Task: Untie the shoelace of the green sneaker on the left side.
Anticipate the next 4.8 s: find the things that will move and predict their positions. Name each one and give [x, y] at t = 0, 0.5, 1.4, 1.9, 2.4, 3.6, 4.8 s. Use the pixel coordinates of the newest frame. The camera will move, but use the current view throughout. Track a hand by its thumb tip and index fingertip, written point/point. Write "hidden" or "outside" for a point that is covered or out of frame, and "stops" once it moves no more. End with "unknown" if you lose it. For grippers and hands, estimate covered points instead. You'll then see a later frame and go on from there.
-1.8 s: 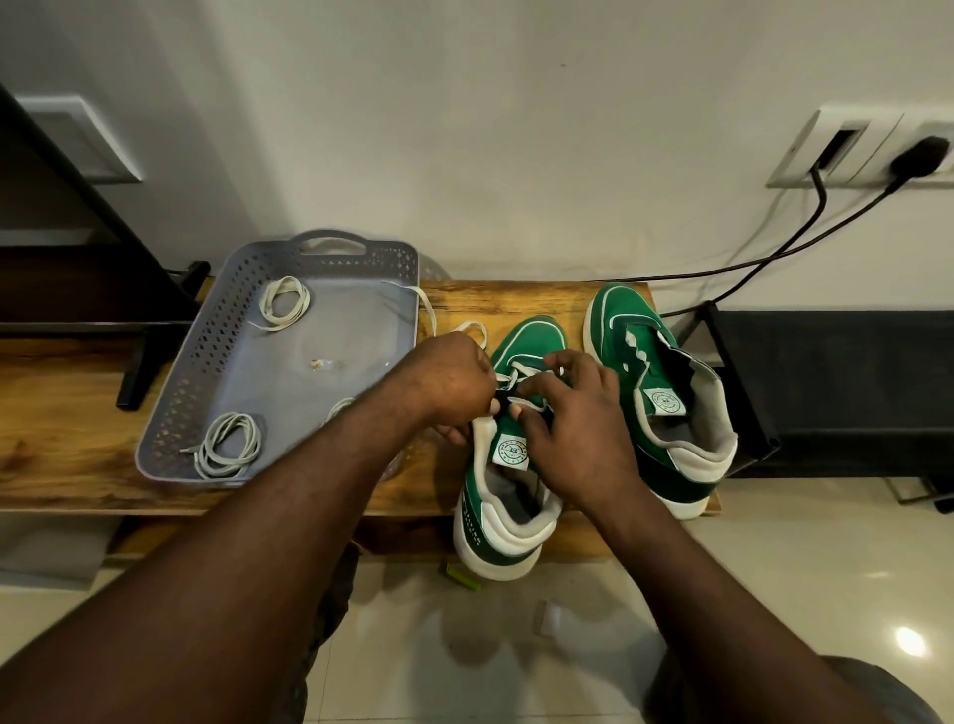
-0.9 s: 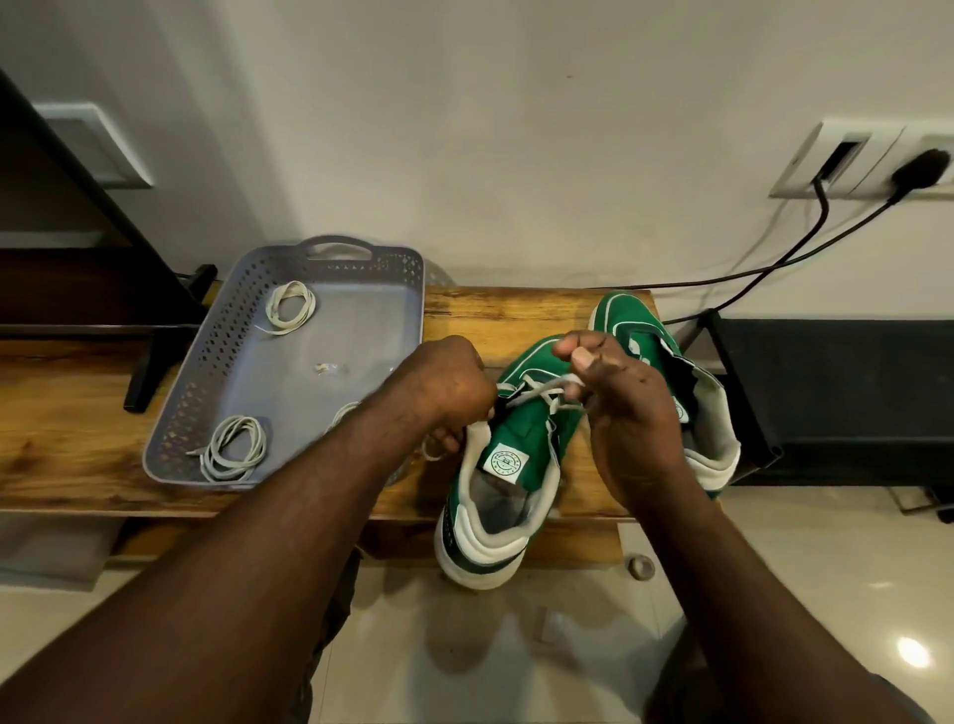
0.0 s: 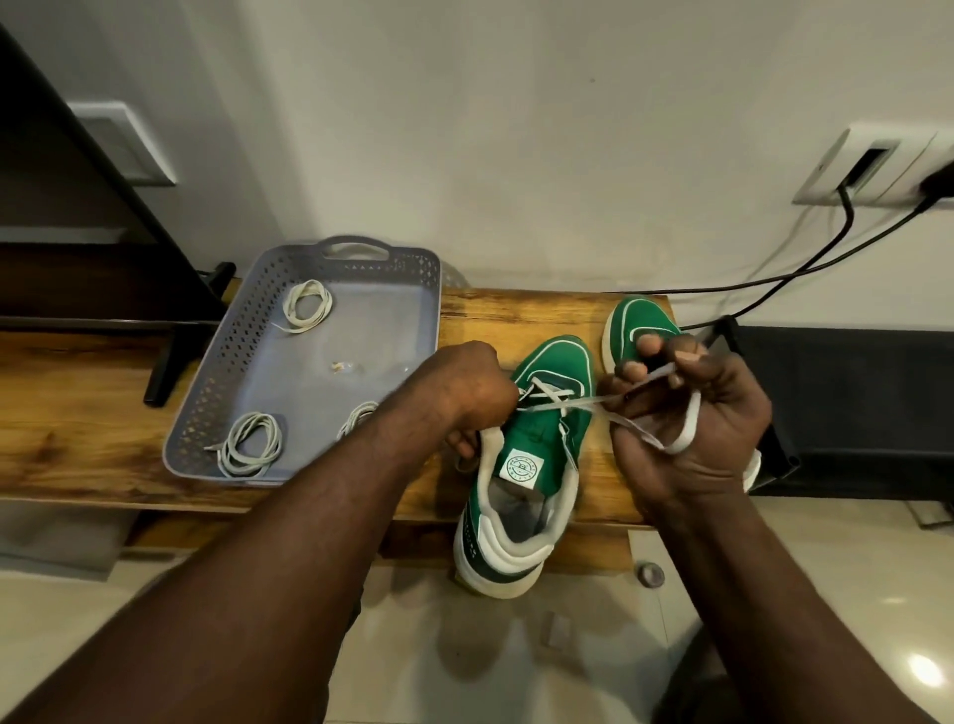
green and white sneaker: [523, 464] [528, 468] [543, 470] [542, 473] stops
white shoelace: [599, 405] [549, 394] [564, 402] [561, 403] [564, 404] [552, 389] [520, 395]
left hand: [498, 399]/[500, 392] [511, 405]/[547, 372] [536, 429]/[550, 382] [532, 407]/[547, 402] [551, 399]/[538, 417] [605, 321]/[598, 362] [519, 325]/[532, 352]
right hand: [683, 365]/[683, 368] [561, 382]/[563, 387] [585, 405]/[584, 387] [566, 409]/[574, 390] [570, 416]/[574, 384] [580, 410]/[590, 376] [571, 415]/[571, 383]

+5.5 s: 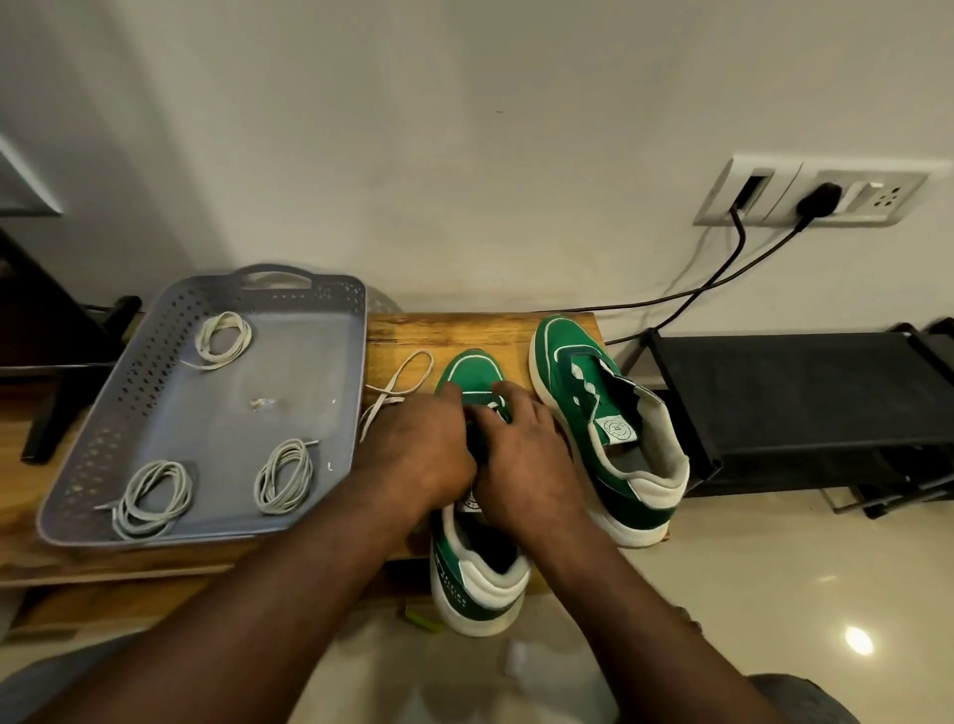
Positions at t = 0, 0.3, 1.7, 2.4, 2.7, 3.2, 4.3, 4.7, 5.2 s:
green and white sneaker: [474, 497] [457, 491] [435, 517] [432, 519] [430, 519] [434, 515] [460, 520] [480, 531] [475, 532]
white shoelace: [396, 388] [460, 418] [465, 434] [478, 515] [462, 493] [476, 508] [492, 418] [484, 417] [484, 415]
left hand: [464, 448]/[456, 407] [431, 421]/[422, 410] [440, 452]/[442, 440] [440, 459]/[444, 443] [442, 460]/[449, 441] [435, 443]/[440, 431] [459, 465]/[475, 419] [465, 437]/[460, 433] [496, 392]/[460, 428]
right hand: [467, 468]/[463, 399] [471, 427]/[491, 428] [457, 460]/[462, 460] [461, 476]/[464, 479] [471, 448]/[496, 478] [477, 496]/[486, 502] [503, 455]/[515, 430] [509, 443]/[513, 441] [503, 440]/[511, 439]

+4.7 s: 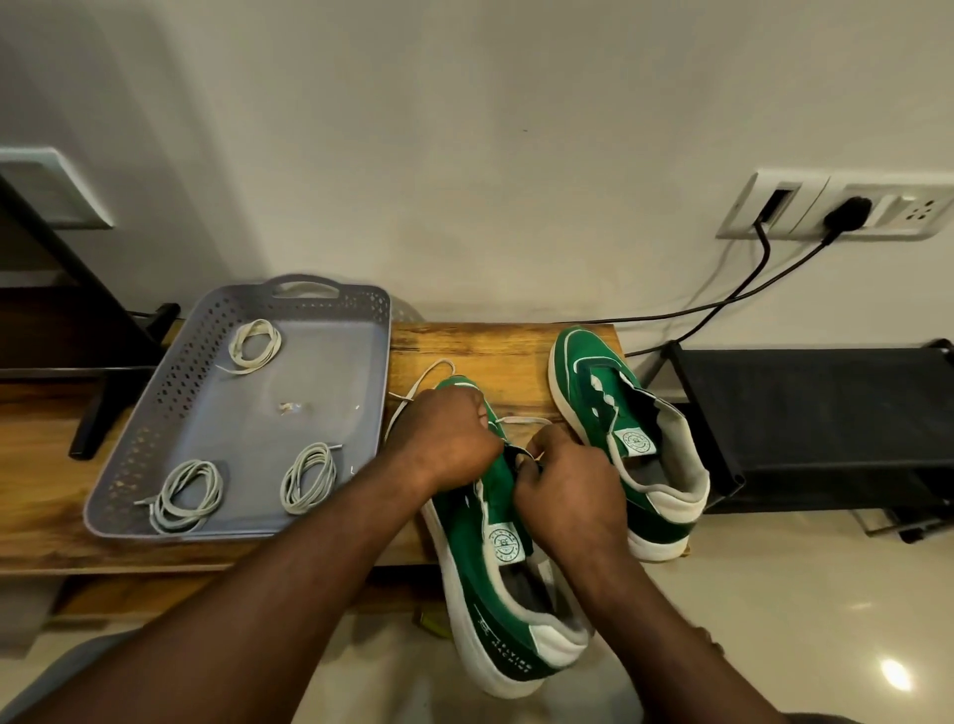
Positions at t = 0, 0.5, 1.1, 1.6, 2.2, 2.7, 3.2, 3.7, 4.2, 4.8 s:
green and white sneaker: [498, 537] [493, 539] [480, 540] [487, 525] [480, 525] [477, 525] [474, 525] [485, 524] [480, 519] [480, 518]
white shoelace: [504, 425] [504, 423] [500, 423] [527, 437] [497, 427] [497, 420] [494, 421] [442, 453] [457, 424] [452, 437]
left hand: [485, 444]/[480, 440] [516, 401]/[480, 436] [494, 448]/[464, 459] [541, 411]/[532, 436] [491, 436]/[475, 444] [487, 435]/[475, 413] [476, 441]/[474, 424] [463, 350]/[473, 355] [477, 449]/[440, 464] [484, 480]/[455, 461]
right hand: [527, 451]/[531, 449] [522, 448]/[530, 448] [505, 445]/[515, 443] [528, 440]/[533, 437] [512, 442]/[517, 434] [514, 444]/[511, 428] [509, 440]/[512, 427] [519, 441]/[527, 441] [517, 464]/[507, 428] [482, 453]/[468, 416]

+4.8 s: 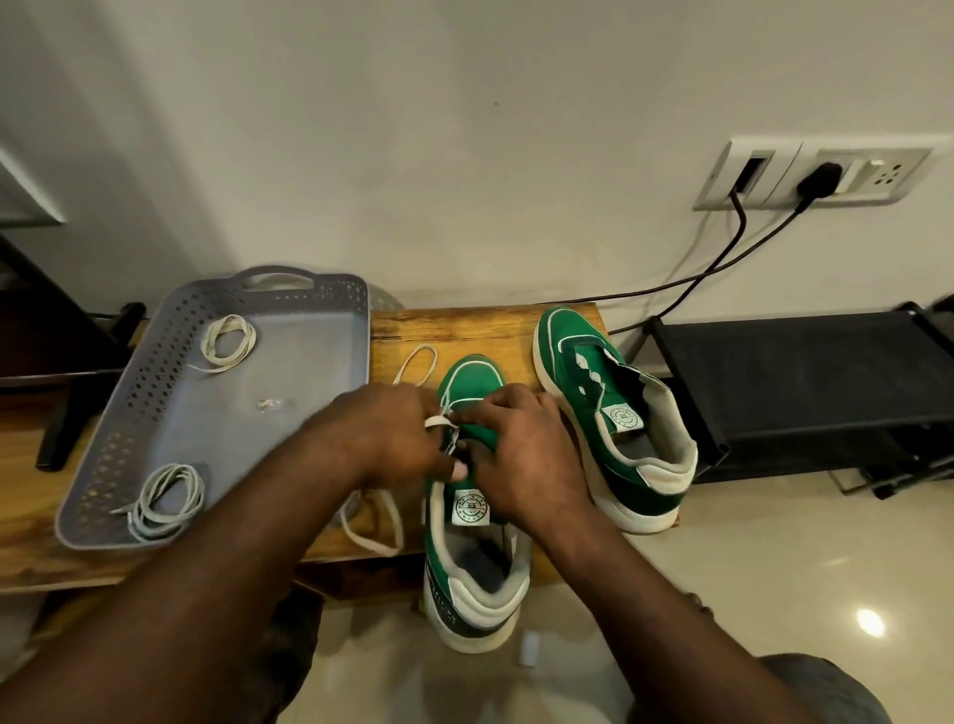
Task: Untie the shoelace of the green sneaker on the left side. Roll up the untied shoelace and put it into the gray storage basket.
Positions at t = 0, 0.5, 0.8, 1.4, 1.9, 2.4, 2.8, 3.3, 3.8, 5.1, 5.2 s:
green and white sneaker: [473, 503] [473, 498] [473, 513] [479, 508] [474, 498] [465, 471] [471, 480] [461, 461] [459, 447] [458, 534] [458, 534]
white shoelace: [440, 424] [459, 429] [497, 453] [487, 472] [466, 487] [455, 474] [468, 530] [456, 475] [519, 489] outside outside
left hand: [475, 465]/[444, 448] [446, 460]/[438, 463] [450, 460]/[440, 469] [451, 447]/[444, 467] [450, 443]/[438, 464] [428, 432]/[424, 444] [441, 434]/[434, 452] [424, 423]/[419, 431] [420, 404]/[415, 415] outside outside
right hand: [472, 438]/[455, 402] [472, 432]/[462, 427] [535, 439]/[515, 455] [495, 451]/[498, 460] [470, 430]/[501, 430] [474, 553]/[471, 549] [454, 423]/[477, 418] [476, 463]/[471, 466] [508, 469]/[511, 475] outside outside

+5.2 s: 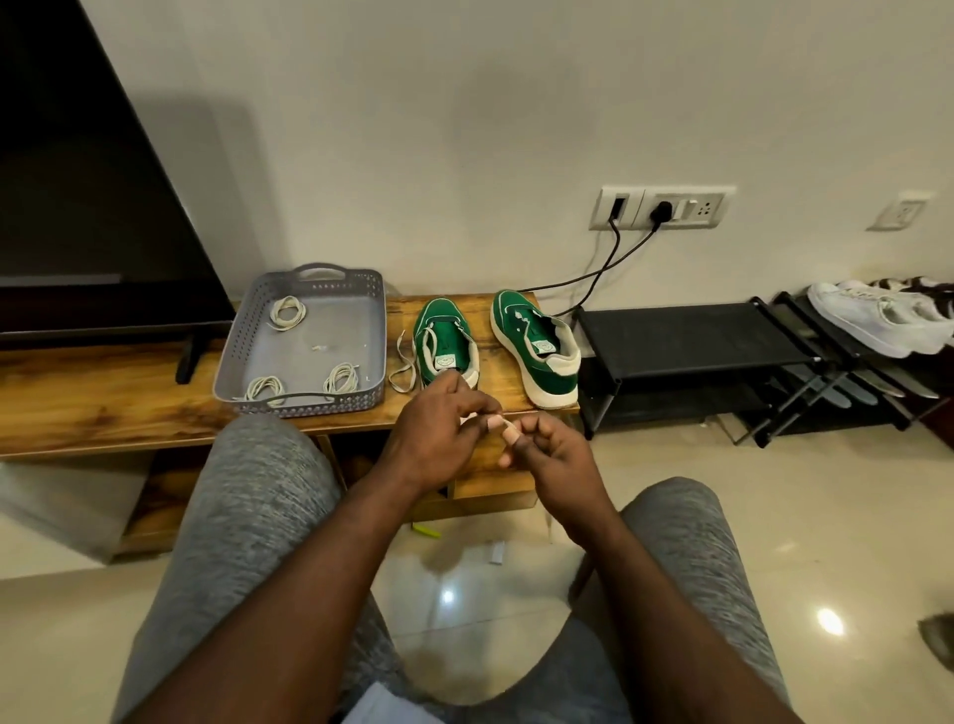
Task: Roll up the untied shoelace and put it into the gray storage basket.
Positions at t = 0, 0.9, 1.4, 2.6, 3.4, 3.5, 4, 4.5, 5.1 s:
white shoelace: [501, 422] [497, 441] [511, 425] [402, 357] [533, 468] [530, 472] [481, 440] [486, 423] [524, 436]
left hand: [494, 418]/[499, 409] [492, 426]/[494, 436] [486, 454]/[520, 426] [510, 446]/[524, 442] [512, 468]/[520, 497] [511, 471]/[522, 501] [491, 414]/[511, 429] [468, 384]/[478, 387] [501, 442]/[528, 429]
right hand: [512, 432]/[504, 437] [497, 445]/[468, 471] [513, 429]/[481, 448] [514, 416]/[499, 480] [600, 388]/[542, 395] [594, 391]/[538, 400] [520, 412]/[501, 471] [483, 438]/[502, 492] [531, 412]/[515, 474]

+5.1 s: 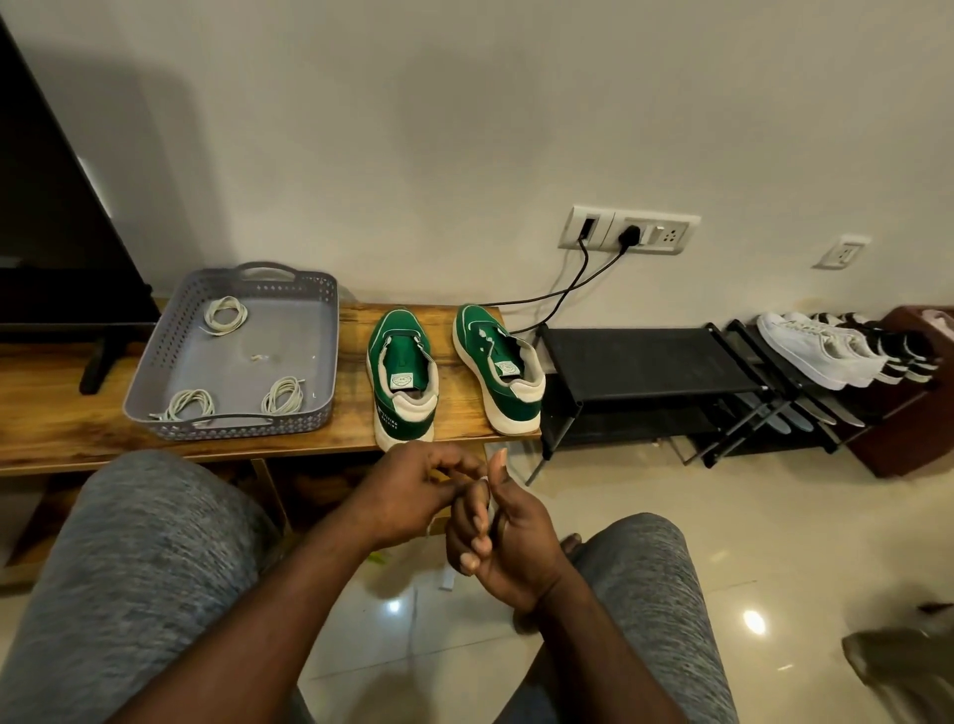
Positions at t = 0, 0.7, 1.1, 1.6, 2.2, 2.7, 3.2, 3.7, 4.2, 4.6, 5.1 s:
white shoelace: [484, 481] [493, 516] [489, 510] [487, 519] [487, 530] [534, 485] [423, 483] [439, 489] [476, 536] [484, 529] [497, 500]
left hand: [459, 484]/[489, 472] [467, 489]/[486, 467] [474, 457]/[483, 441] [473, 465]/[480, 444] [469, 494]/[470, 496] [484, 518]/[496, 539] [436, 454]/[451, 464] [410, 439]/[430, 443] [457, 496]/[485, 485] [473, 495]/[496, 497] [458, 498]/[475, 508]
right hand: [494, 454]/[473, 528] [486, 455]/[466, 511] [503, 446]/[435, 520] [488, 452]/[428, 526] [486, 456]/[434, 501] [600, 426]/[513, 417] [453, 467]/[413, 526] [431, 501]/[407, 557] [474, 461]/[415, 526] [492, 453]/[432, 501] [527, 431]/[438, 462]

